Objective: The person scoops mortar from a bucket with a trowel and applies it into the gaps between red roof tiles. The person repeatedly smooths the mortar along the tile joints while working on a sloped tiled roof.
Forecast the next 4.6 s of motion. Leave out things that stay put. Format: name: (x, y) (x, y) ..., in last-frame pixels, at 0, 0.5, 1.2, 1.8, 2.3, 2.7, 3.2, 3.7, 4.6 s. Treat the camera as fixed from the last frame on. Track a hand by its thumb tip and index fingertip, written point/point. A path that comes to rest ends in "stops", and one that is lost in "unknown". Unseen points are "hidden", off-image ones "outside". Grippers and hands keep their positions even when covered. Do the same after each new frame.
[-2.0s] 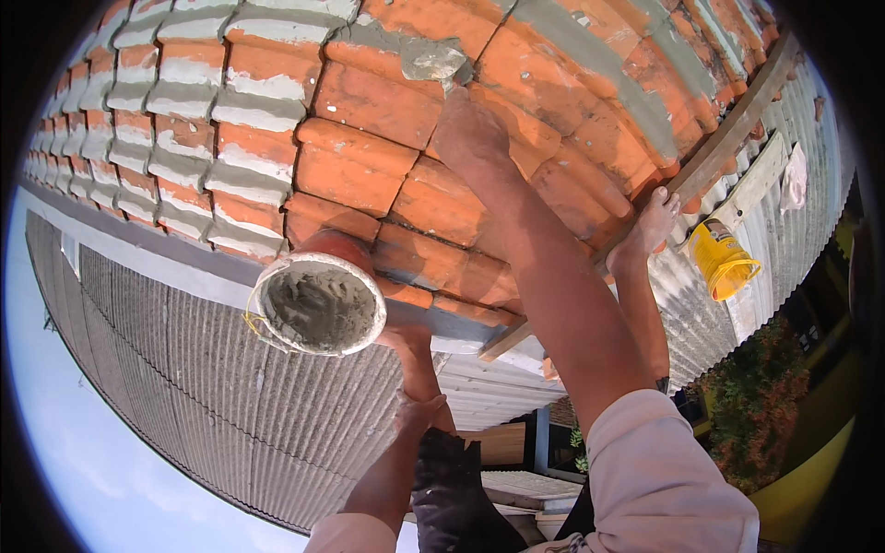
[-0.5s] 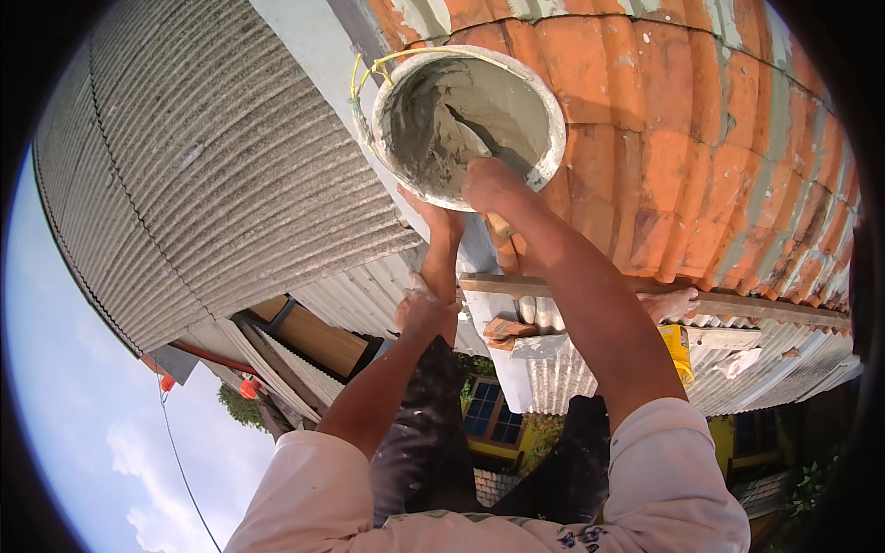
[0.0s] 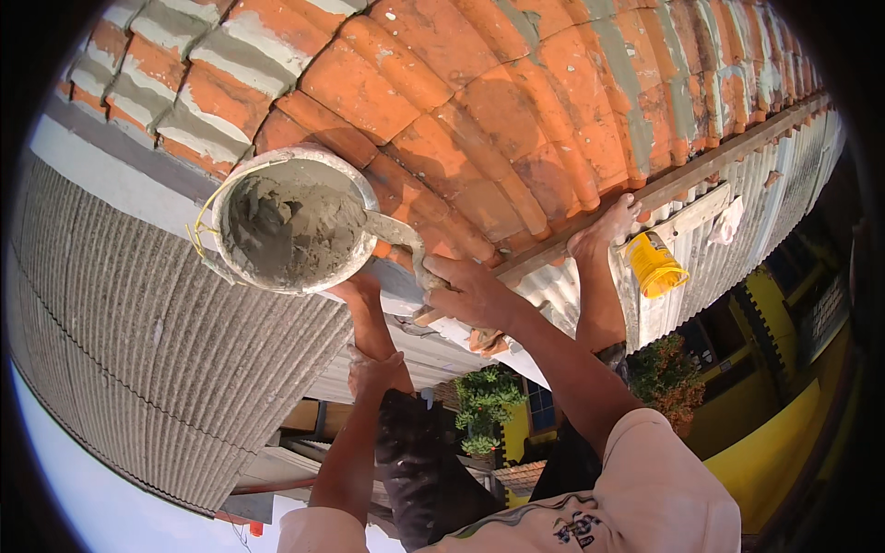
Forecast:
wooden-handled mortar trowel: (412, 246) (542, 121) (535, 116) (535, 119) (532, 109) (500, 116) (506, 128) (324, 224) (510, 134)
right hand: (432, 296)/(433, 282) (510, 140)/(522, 141) (487, 154)/(496, 148) (490, 140)/(494, 140) (493, 130)/(504, 132) (468, 143)/(478, 139) (466, 157)/(478, 152) (336, 270)/(342, 263) (458, 147)/(460, 155)

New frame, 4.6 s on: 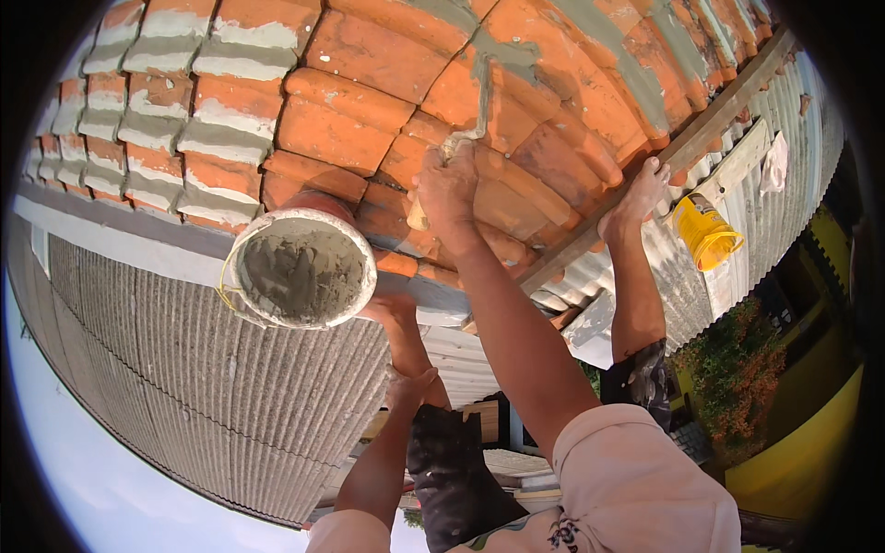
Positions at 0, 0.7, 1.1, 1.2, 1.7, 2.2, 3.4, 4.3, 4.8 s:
wooden-handled mortar trowel: (480, 127) (430, 103) (491, 83) (497, 100) (536, 106) (573, 102) (551, 148) (366, 265) (336, 273)
left hand: (436, 375)/(387, 368) (430, 371)/(380, 364) (430, 371)/(381, 362) (430, 371)/(380, 364) (431, 371)/(381, 363) (431, 371)/(382, 361) (429, 372)/(381, 362) (435, 365)/(385, 359) (342, 303)/(349, 301)
right hand: (428, 158)/(435, 164) (381, 117)/(391, 119) (458, 127)/(474, 118) (477, 148)/(491, 136) (523, 145)/(530, 139) (560, 129)/(567, 122) (532, 178)/(544, 170) (387, 300)/(387, 286) (351, 290)/(359, 285)

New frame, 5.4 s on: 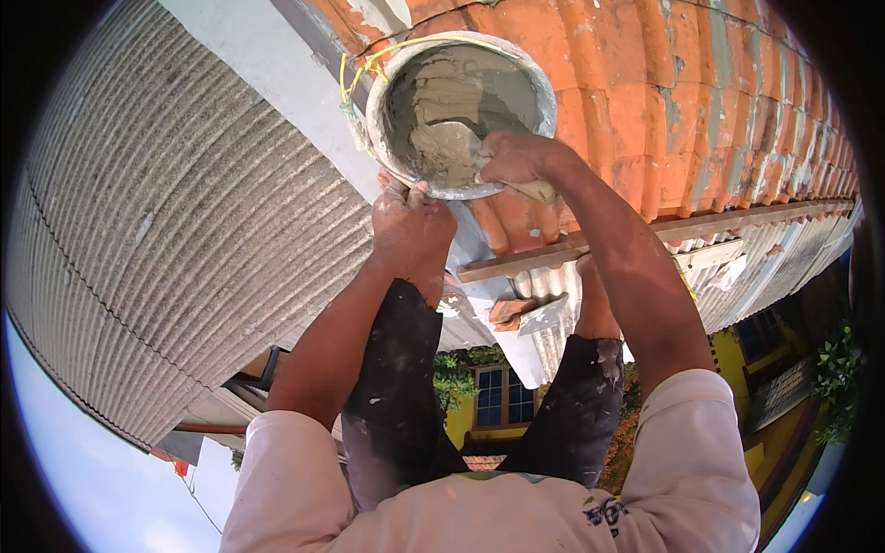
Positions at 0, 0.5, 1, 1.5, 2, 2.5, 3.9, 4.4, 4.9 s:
wooden-handled mortar trowel: (473, 148) (649, 202) (646, 181) (654, 164) (630, 180) (647, 189) (478, 146) (563, 199) (647, 219)
left hand: (422, 185)/(419, 183) (532, 295)/(513, 267) (530, 312)/(516, 293) (531, 315)/(519, 299) (519, 316)/(507, 300) (524, 316)/(511, 300) (499, 222)/(474, 182) (506, 234)/(475, 217) (505, 242)/(491, 208)
right hand: (483, 185)/(494, 184) (628, 226)/(625, 225) (627, 190)/(632, 190) (638, 183)/(639, 178) (608, 184)/(614, 185) (624, 195)/(626, 197) (509, 164)/(507, 158) (582, 239)/(579, 241) (624, 220)/(626, 225)

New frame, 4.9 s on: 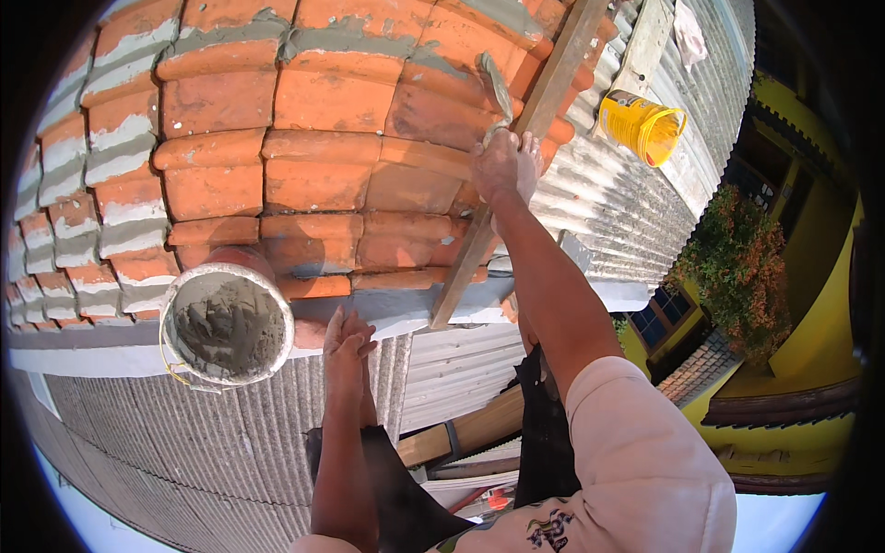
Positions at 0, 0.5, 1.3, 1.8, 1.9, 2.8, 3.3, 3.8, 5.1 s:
wooden-handled mortar trowel: (506, 113) (505, 121) (510, 114) (525, 111) (523, 111) (465, 133) (513, 124) (313, 304) (497, 168)
left hand: (358, 336)/(341, 309) (366, 332)/(350, 302) (378, 326)/(361, 298) (382, 328)/(362, 300) (382, 329)/(363, 299) (390, 330)/(370, 301) (391, 333)/(372, 302) (341, 334)/(326, 327) (346, 334)/(331, 324)
right hand: (482, 150)/(496, 145) (486, 154)/(501, 151) (499, 147)/(507, 146) (513, 137)/(515, 137) (513, 136)/(515, 135) (472, 167)/(477, 154) (508, 158)/(518, 149) (347, 340)/(344, 321) (483, 210)/(491, 209)

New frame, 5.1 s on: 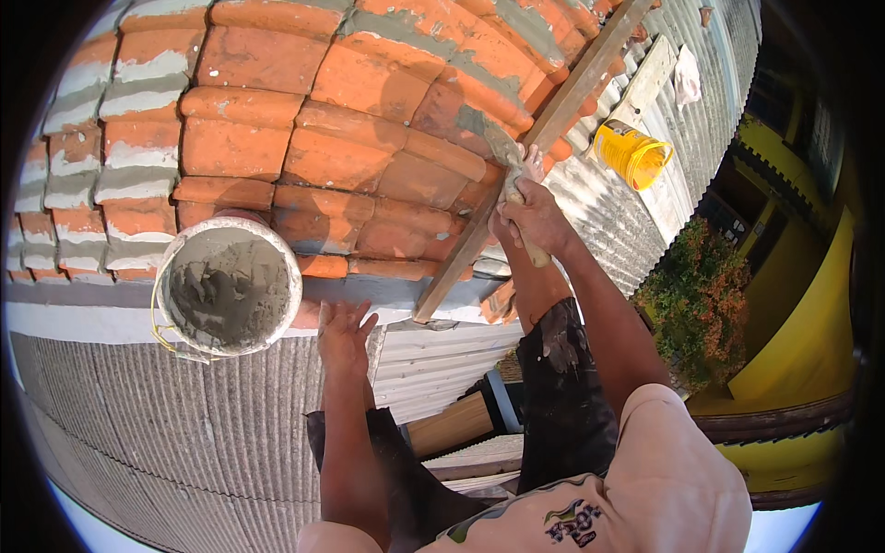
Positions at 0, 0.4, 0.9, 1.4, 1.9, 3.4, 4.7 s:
wooden-handled mortar trowel: (514, 171) (533, 136) (543, 141) (514, 129) (504, 122) (453, 116) (384, 186)
left hand: (349, 311)/(329, 302) (367, 309)/(337, 293) (379, 307)/(347, 290) (386, 308)/(353, 293) (386, 310)/(357, 292) (391, 313)/(358, 294) (362, 316)/(328, 312)
right hand: (499, 206)/(502, 207) (510, 147)/(520, 151) (526, 154)/(529, 165) (500, 152)/(507, 148) (489, 149)/(498, 145) (422, 146)/(433, 139) (368, 236)/(375, 219)

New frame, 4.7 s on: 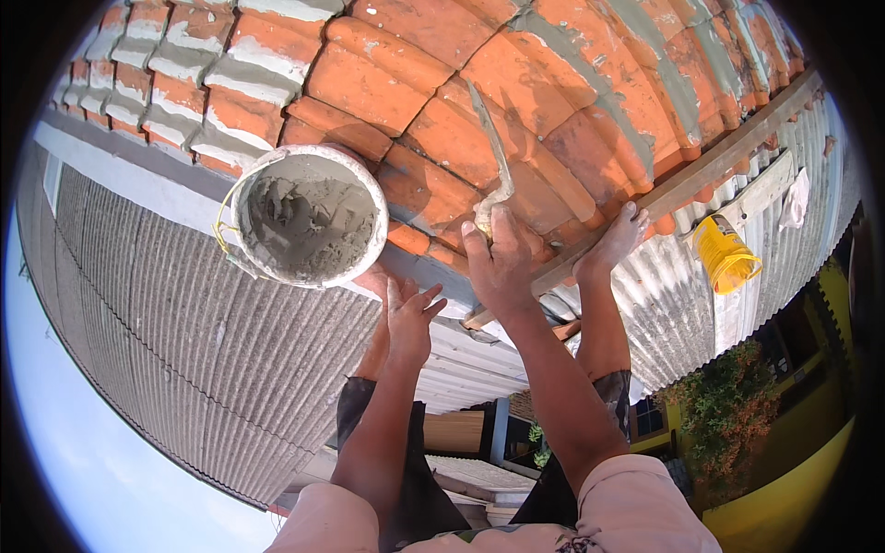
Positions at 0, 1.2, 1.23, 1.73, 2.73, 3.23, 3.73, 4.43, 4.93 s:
wooden-handled mortar trowel: (505, 189) (342, 246) (336, 250) (425, 56) (394, 67) (403, 59) (370, 37) (342, 232) (316, 244)
left hand: (426, 300)/(393, 281) (381, 296)/(372, 267) (382, 296)/(373, 268) (417, 290)/(408, 270) (392, 297)/(384, 276) (392, 294)/(384, 271) (346, 291)/(335, 268) (341, 283)/(331, 277) (334, 284)/(322, 272)
right hand: (470, 230)/(482, 217) (349, 259)/(368, 257) (342, 264)/(363, 265) (415, 97)/(430, 82) (386, 114)/(401, 96) (394, 95)/(410, 96) (353, 82)/(378, 70) (344, 265)/(355, 250) (324, 261)/(329, 264)

